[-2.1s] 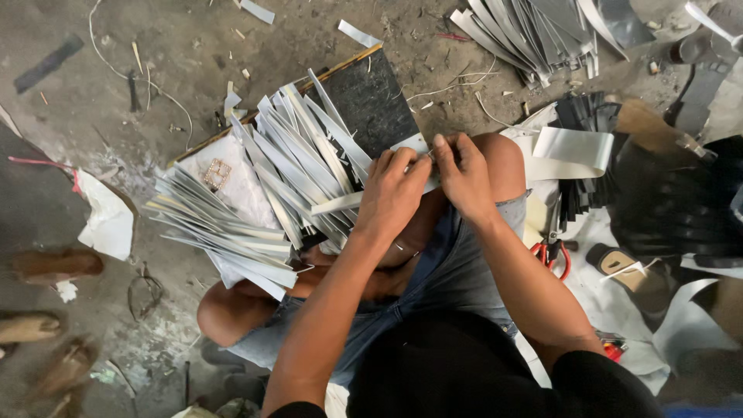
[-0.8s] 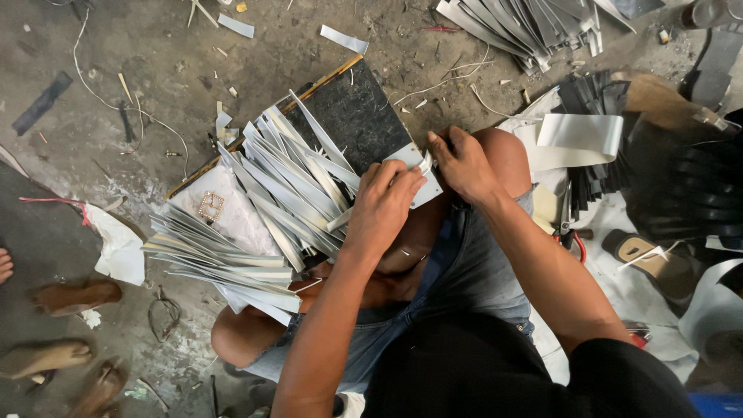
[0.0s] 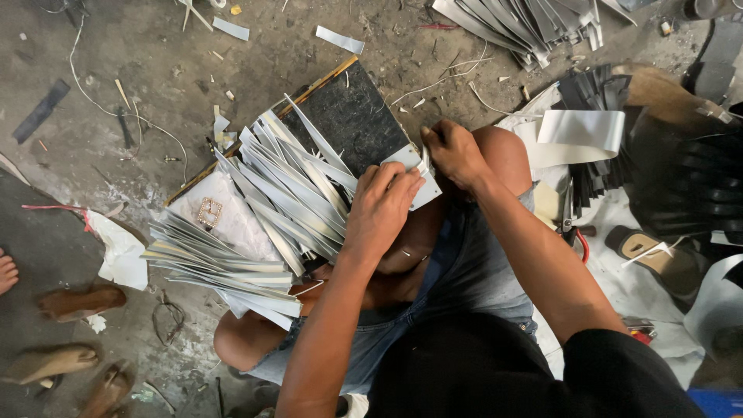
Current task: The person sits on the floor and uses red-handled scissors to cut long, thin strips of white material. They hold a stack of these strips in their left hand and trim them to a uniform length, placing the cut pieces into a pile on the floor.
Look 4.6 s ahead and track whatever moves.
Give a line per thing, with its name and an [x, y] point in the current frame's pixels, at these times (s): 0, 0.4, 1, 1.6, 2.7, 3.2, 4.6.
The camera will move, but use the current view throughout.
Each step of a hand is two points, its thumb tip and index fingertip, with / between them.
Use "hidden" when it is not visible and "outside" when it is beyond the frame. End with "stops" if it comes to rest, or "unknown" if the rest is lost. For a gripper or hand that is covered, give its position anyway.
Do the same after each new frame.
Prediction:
long white strip: [421, 166] [424, 162] [428, 169] [429, 162] [430, 151] [429, 144] [463, 162]
left hand: [422, 183]/[415, 176] [423, 183]/[417, 175] [418, 195]/[413, 188] [431, 180]/[424, 173] [422, 184]/[415, 175] [425, 181]/[417, 179] [403, 211]/[406, 191]
right hand: [422, 129]/[429, 138] [420, 121]/[432, 130] [438, 143]/[439, 154] [441, 131]/[442, 145] [427, 138]/[426, 146] [425, 133]/[428, 147] [476, 144]/[471, 144]

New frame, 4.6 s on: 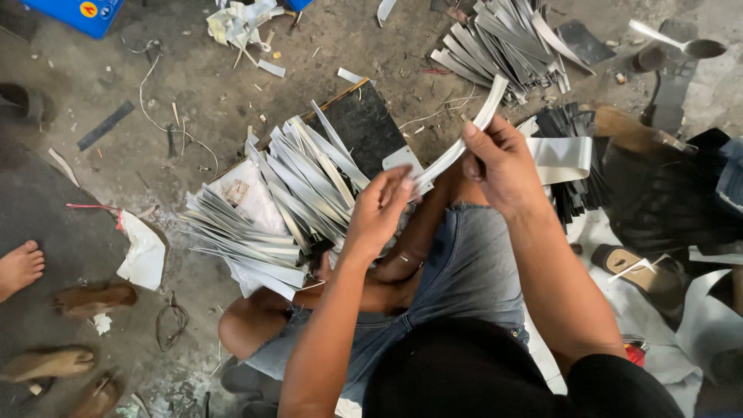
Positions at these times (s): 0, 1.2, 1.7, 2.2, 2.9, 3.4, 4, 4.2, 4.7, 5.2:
red-handled scissors: [555, 261] [555, 261] [555, 261] [551, 257] [559, 294] [441, 276] [443, 290] [457, 285] [469, 175] [483, 142]
long white strip: [461, 144] [404, 225] [364, 213] [370, 235] [351, 257] [358, 259] [382, 278] [392, 277] [418, 275] [431, 234]
left hand: [409, 184]/[413, 173] [393, 216]/[400, 201] [343, 201]/[348, 188] [356, 221]/[362, 213] [347, 242]/[359, 239] [360, 260]/[368, 257] [387, 277]/[391, 270] [395, 276]/[398, 273] [422, 276]/[428, 260] [424, 290]/[429, 274]
right hand: [471, 126]/[468, 129] [430, 250]/[421, 240] [407, 282]/[405, 266] [540, 256]/[565, 252] [547, 304]/[548, 298] [436, 295]/[436, 279] [439, 304]/[446, 292] [451, 298]/[453, 287] [437, 203]/[452, 185] [448, 160]/[464, 144]

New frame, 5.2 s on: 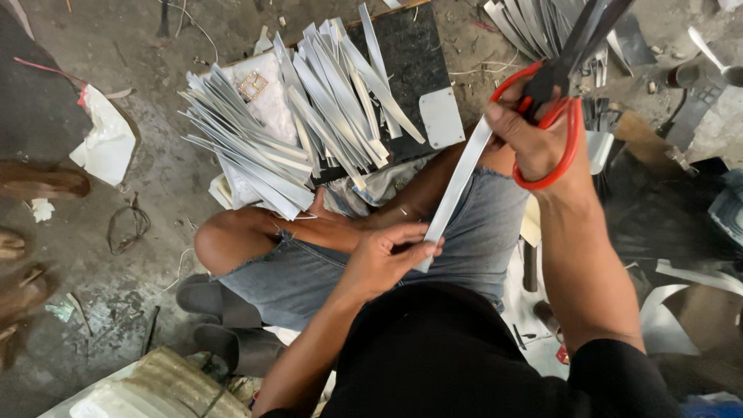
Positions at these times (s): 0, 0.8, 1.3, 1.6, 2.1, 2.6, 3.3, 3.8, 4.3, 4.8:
red-handled scissors: [549, 87] [392, 19] [386, 80] [427, 72] [429, 91] [474, 272] stops
long white strip: [455, 189] [378, 41] [401, 77] [412, 95] [347, 80] [347, 80] hidden hidden hidden hidden
pile of wider white strips: [337, 99] [337, 99] [337, 99] [337, 99] [320, 98] [329, 90] [331, 94] [334, 92] [333, 100] [339, 100]
left hand: [431, 249]/[437, 235] [370, 207]/[350, 182] [372, 193]/[370, 186] [388, 221]/[391, 214] [358, 145]/[299, 114] [377, 151]/[382, 130] [359, 152]/[361, 148] [360, 156]/[365, 150] [358, 163]/[365, 146] [369, 179]/[371, 157]
right hand: [492, 110]/[512, 96] [380, 22]/outside [384, 100]/[409, 76] [404, 93]/[432, 81] [408, 118]/[436, 109] [474, 290]/[484, 270] [395, 118]/[400, 69] [388, 80]/[393, 39] [406, 67]/[404, 21] [388, 27]/outside

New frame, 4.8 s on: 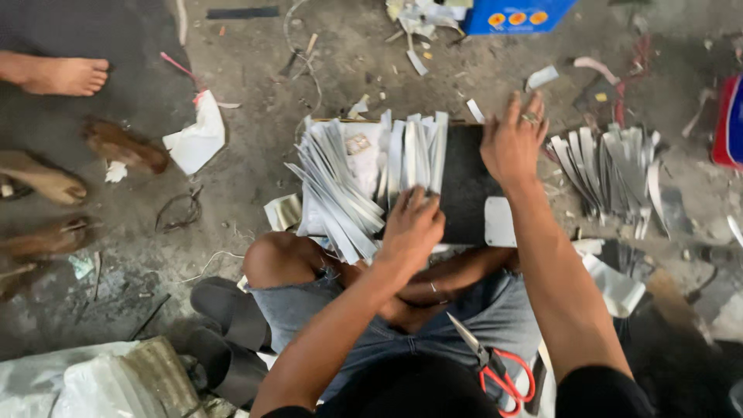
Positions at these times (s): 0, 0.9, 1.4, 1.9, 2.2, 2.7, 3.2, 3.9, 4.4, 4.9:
fanned pile of white strips: [334, 189] [334, 189] [334, 189] [334, 224] [328, 175] [346, 190] [339, 178] [333, 187] [345, 182] [345, 182]
small bunch of white strips: hidden hidden hidden hidden hidden hidden hidden [313, 184] [304, 203] [274, 208]
left hand: [427, 234]/[434, 216] [416, 296]/[417, 285] [503, 271]/[505, 256] [465, 256]/[474, 242] [466, 304]/[482, 297] [354, 237]/[353, 220] [358, 183]/[323, 160] [314, 172]/[315, 159] [286, 168]/[297, 171] [251, 167]/[268, 152]
right hand: [476, 118]/[499, 94] [417, 233]/[434, 185] [396, 235]/[420, 197] [336, 262]/[358, 191] [351, 219]/[367, 157] [367, 234]/[377, 169] [350, 237]/[372, 179] [455, 292]/[461, 272] [479, 287]/[486, 268] [486, 287]/[492, 268]

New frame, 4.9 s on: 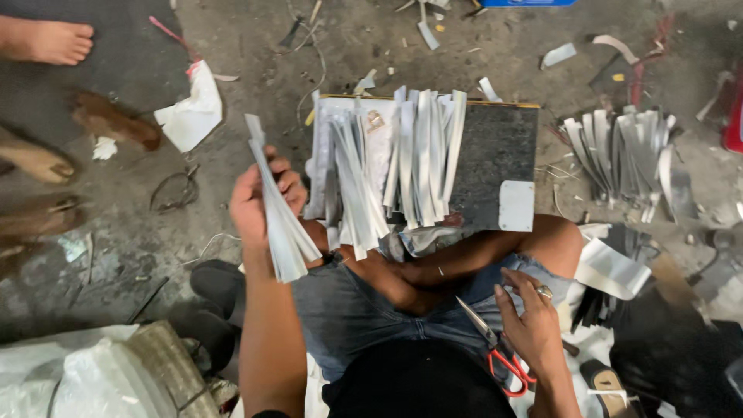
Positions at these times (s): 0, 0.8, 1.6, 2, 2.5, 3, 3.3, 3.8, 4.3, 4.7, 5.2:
red-handled scissors: [495, 345] [497, 340] [523, 315] [485, 310] [491, 312] [496, 326] [506, 288] [489, 275] [484, 303] [485, 307] [501, 297]
small bunch of white strips: [280, 209] [430, 251] [431, 254] [436, 255] [457, 258] [466, 266] [454, 254] [434, 246] [443, 247] stops
single white strip: hidden hidden [443, 264] [462, 254] [481, 267] [488, 277] [467, 278] [453, 271] [449, 272] [453, 272] [454, 281]
left hand: [254, 167]/[271, 150] [443, 246]/[447, 223] [454, 251]/[453, 245] [466, 252]/[463, 247] [485, 266]/[480, 264] [492, 272]/[489, 268] [483, 255]/[484, 248] [470, 244]/[468, 241] [471, 258]/[460, 258] [474, 266]/[466, 264] [481, 262]/[473, 258]
right hand: [500, 290]/[507, 270] [500, 357]/[503, 346] [510, 317]/[513, 324] [476, 315]/[480, 310] [485, 318]/[492, 316] [490, 324]/[492, 324] [472, 286]/[492, 280] [467, 275]/[469, 269] [474, 305]/[488, 307] [478, 312]/[490, 314] [485, 297]/[485, 299]

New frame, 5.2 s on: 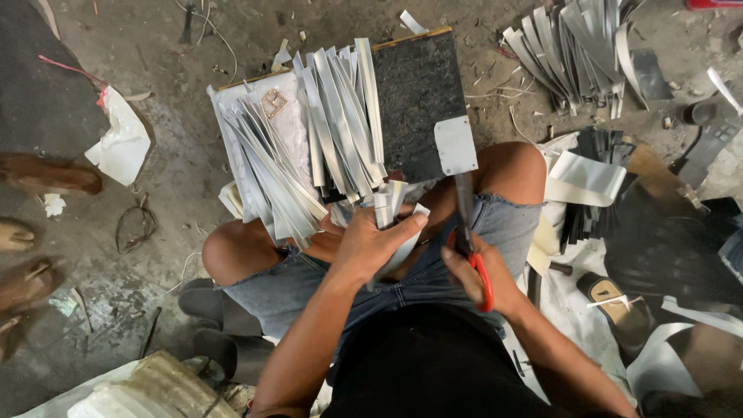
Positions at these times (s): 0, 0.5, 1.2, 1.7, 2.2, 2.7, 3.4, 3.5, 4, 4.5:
red-handled scissors: [470, 246] [473, 139] [461, 243] [446, 251] [451, 259] [456, 262] [464, 253] [475, 241] [471, 141] [458, 195]
small bunch of white strips: [387, 217] [367, 226] [372, 224] [383, 231] [387, 217] [391, 217] [388, 217] [386, 220] [368, 224] [390, 233]
single white strip: [404, 246] [432, 160] [403, 121] stops
single white strip: hidden hidden [402, 240] [406, 239] [397, 242] [401, 244] [408, 242] [414, 232] [427, 153] [407, 129]
left hand: [423, 221]/[419, 218] [377, 218]/[377, 186] [382, 206]/[381, 186] [401, 222]/[404, 205] [413, 226]/[410, 225] [419, 231]/[414, 232] [422, 227]/[413, 221] [418, 222]/[412, 216] [373, 203]/[374, 180] [415, 221]/[409, 190]
right hand: [444, 252]/[448, 254] [428, 155]/[450, 145] [425, 253]/[437, 247] [416, 261]/[415, 258] [430, 266]/[442, 265] [438, 269]/[449, 270] [448, 259]/[453, 261] [447, 251]/[452, 245] [431, 152]/[446, 146] [416, 207]/[432, 192]

